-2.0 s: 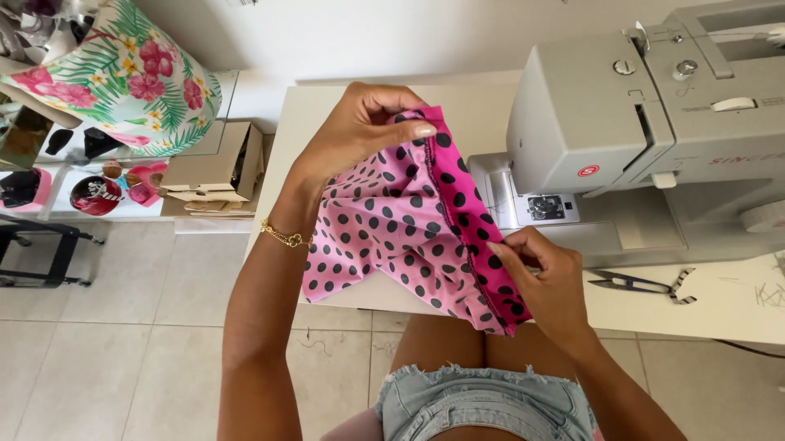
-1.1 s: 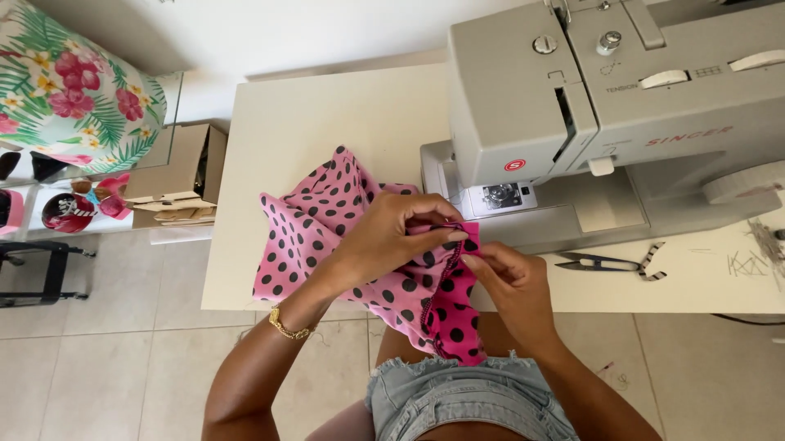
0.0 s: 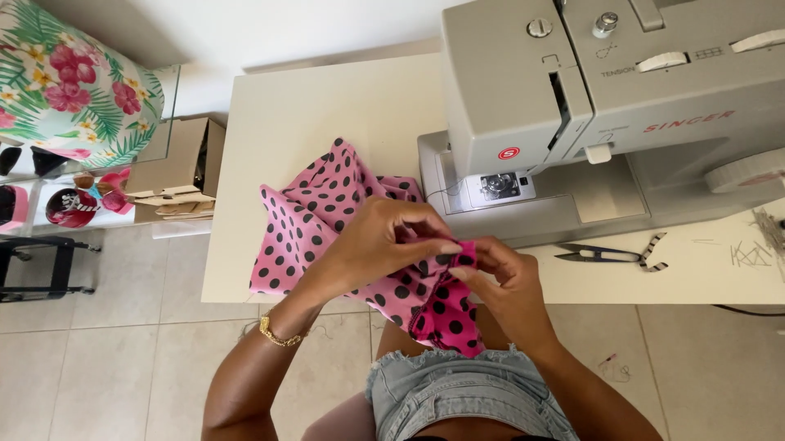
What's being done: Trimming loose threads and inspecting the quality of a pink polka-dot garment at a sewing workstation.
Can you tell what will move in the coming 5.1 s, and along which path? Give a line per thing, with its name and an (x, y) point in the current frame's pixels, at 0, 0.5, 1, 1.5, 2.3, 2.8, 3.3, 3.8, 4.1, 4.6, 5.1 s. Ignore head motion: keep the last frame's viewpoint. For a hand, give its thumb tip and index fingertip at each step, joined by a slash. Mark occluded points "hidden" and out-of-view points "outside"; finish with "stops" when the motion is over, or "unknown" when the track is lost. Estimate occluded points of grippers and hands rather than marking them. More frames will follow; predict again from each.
pink polka-dot garment: (362, 251) (358, 256) (365, 250) (371, 244) (366, 251) (397, 264) (405, 260) (403, 253) (404, 260) stops
dark sewing thread tail: (439, 191) (443, 186) (437, 156) (389, 119) stops
left hand: (452, 243)/(452, 245) (433, 185)/(407, 206) (424, 143)/(417, 171) (348, 78)/(345, 98) (432, 190)/(434, 196) (475, 187)/(448, 191) (459, 194)/(469, 177) (482, 223)/(495, 194) stops
right hand: (447, 265)/(445, 254) (437, 293)/(433, 287) (441, 283)/(440, 274) (456, 259)/(453, 255) (434, 291)/(438, 276) (508, 280)/(506, 264) (494, 231)/(495, 198) (597, 202)/(614, 196) (588, 134)/(670, 44) (601, 142)/(681, 33) (597, 143)/(676, 46)

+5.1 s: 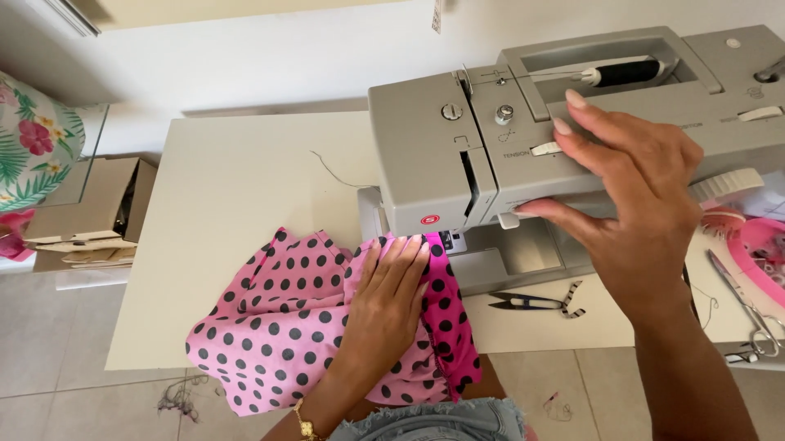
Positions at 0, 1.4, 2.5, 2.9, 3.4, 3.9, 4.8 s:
pink polka-dot garment: (334, 321) (309, 303) (312, 279) (313, 269) stops
left hand: (421, 279)/(429, 250) (413, 271)/(407, 232) (400, 250)/(403, 229) (400, 241)/(401, 227) (401, 243)/(403, 224) (405, 242)/(400, 240) (403, 242)/(406, 221)
right hand: (511, 210)/(564, 135) (612, 233)/(655, 205) (467, 222)/(470, 223) (468, 223)/(472, 227) (481, 244)/(484, 249) (474, 235)/(480, 247) (440, 264)/(426, 248)

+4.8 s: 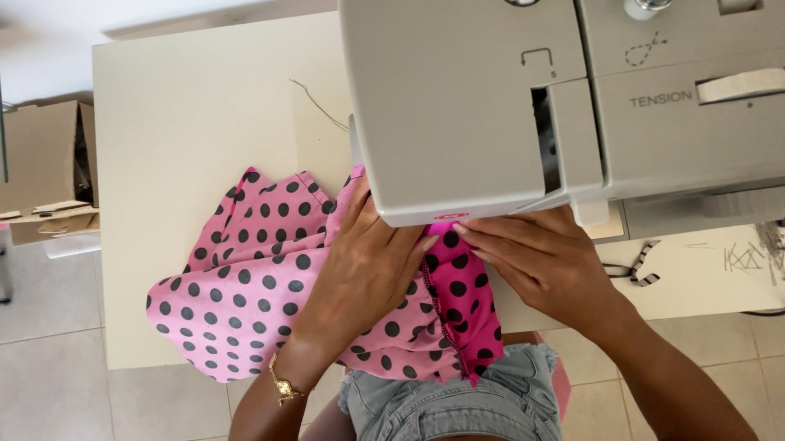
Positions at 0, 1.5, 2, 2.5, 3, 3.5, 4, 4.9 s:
pink polka-dot garment: (321, 279) (322, 277) (324, 289) (322, 285) (323, 278) (325, 272) (324, 268) (316, 258)
left hand: (434, 233)/(436, 203) (428, 223)/(434, 192) (431, 231)/(442, 215) (443, 245)/(448, 220) (447, 243)/(445, 222) (446, 240)/(447, 214) (444, 234)/(445, 209) (430, 222)/(440, 195)

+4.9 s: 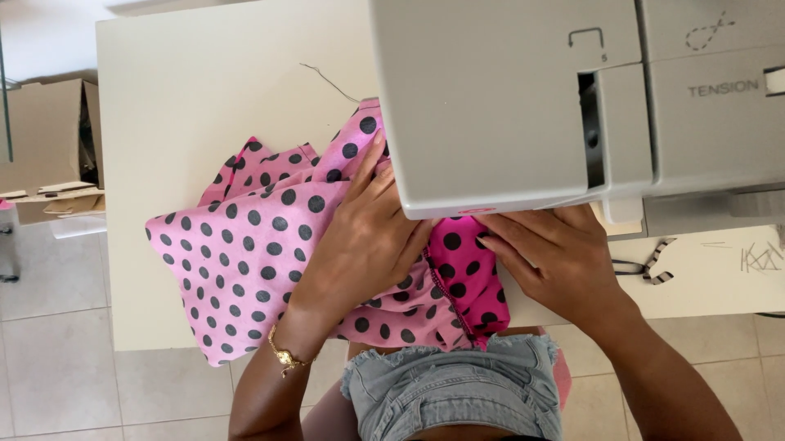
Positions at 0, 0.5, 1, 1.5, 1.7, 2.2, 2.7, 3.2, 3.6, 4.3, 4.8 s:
pink polka-dot garment: (321, 243) (315, 236) (304, 228) (309, 224) (311, 221) (316, 223) (321, 249) (319, 260) (321, 257) (312, 261) (354, 251)
left hand: (440, 210)/(451, 183) (427, 199)/(441, 178) (457, 215)/(444, 199) (458, 218)/(435, 215) (459, 221)/(433, 220) (453, 219)/(432, 220) (457, 223)/(430, 225) (453, 250)/(467, 231) (451, 267)/(466, 255) (339, 212)/(326, 193) (364, 178)/(347, 125)
right hand: (487, 234)/(481, 215) (487, 233)/(481, 214) (488, 212)/(477, 202) (496, 222)/(490, 215) (496, 224)/(495, 219) (497, 232)/(500, 224) (482, 235)/(473, 218) (485, 239)/(474, 217) (484, 237)/(471, 212) (511, 281)/(506, 277) (506, 294)/(497, 257)

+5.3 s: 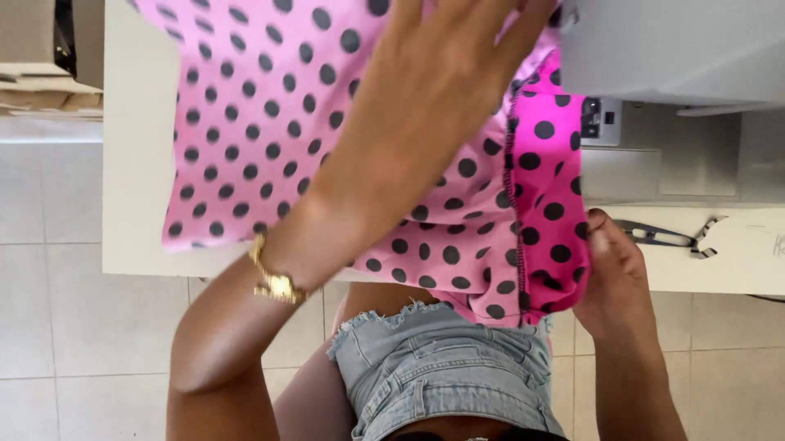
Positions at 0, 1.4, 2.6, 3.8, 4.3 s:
pink polka-dot garment: (368, 153) (442, 111) (450, 114) (454, 120) (452, 124)
right hand: (599, 238)/(563, 222) (596, 155)/(594, 133) (581, 168)/(590, 142) (588, 178)/(593, 151) (586, 184)/(593, 159)

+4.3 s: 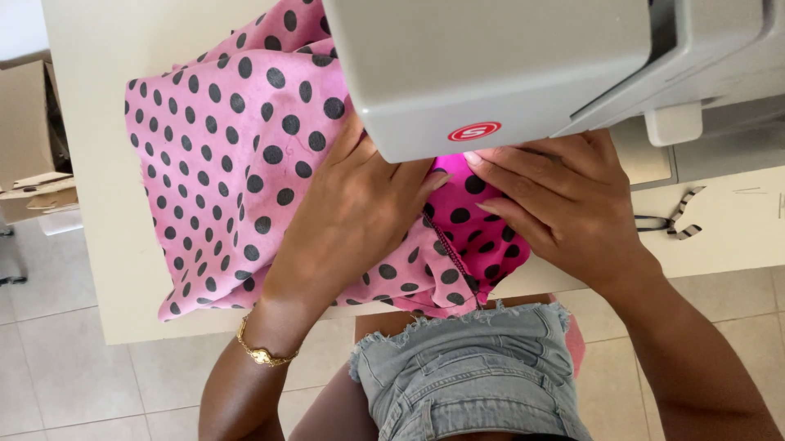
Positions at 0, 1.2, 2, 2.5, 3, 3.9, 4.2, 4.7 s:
pink polka-dot garment: (307, 169) (304, 182) (300, 175) (327, 186) (327, 181) (301, 182) (312, 206) (322, 173)
left hand: (443, 159)/(431, 157) (466, 195)/(435, 174) (473, 193)/(435, 179) (486, 201)/(465, 169) (503, 279)/(470, 236) (393, 235)/(378, 229) (458, 329)/(456, 322) (485, 213)/(452, 173)
right hand: (481, 191)/(476, 166) (479, 213)/(480, 178) (486, 210)/(481, 177) (513, 236)/(508, 204) (561, 220)/(550, 204) (460, 275)/(460, 258) (497, 286)/(503, 281) (480, 273)/(489, 255)

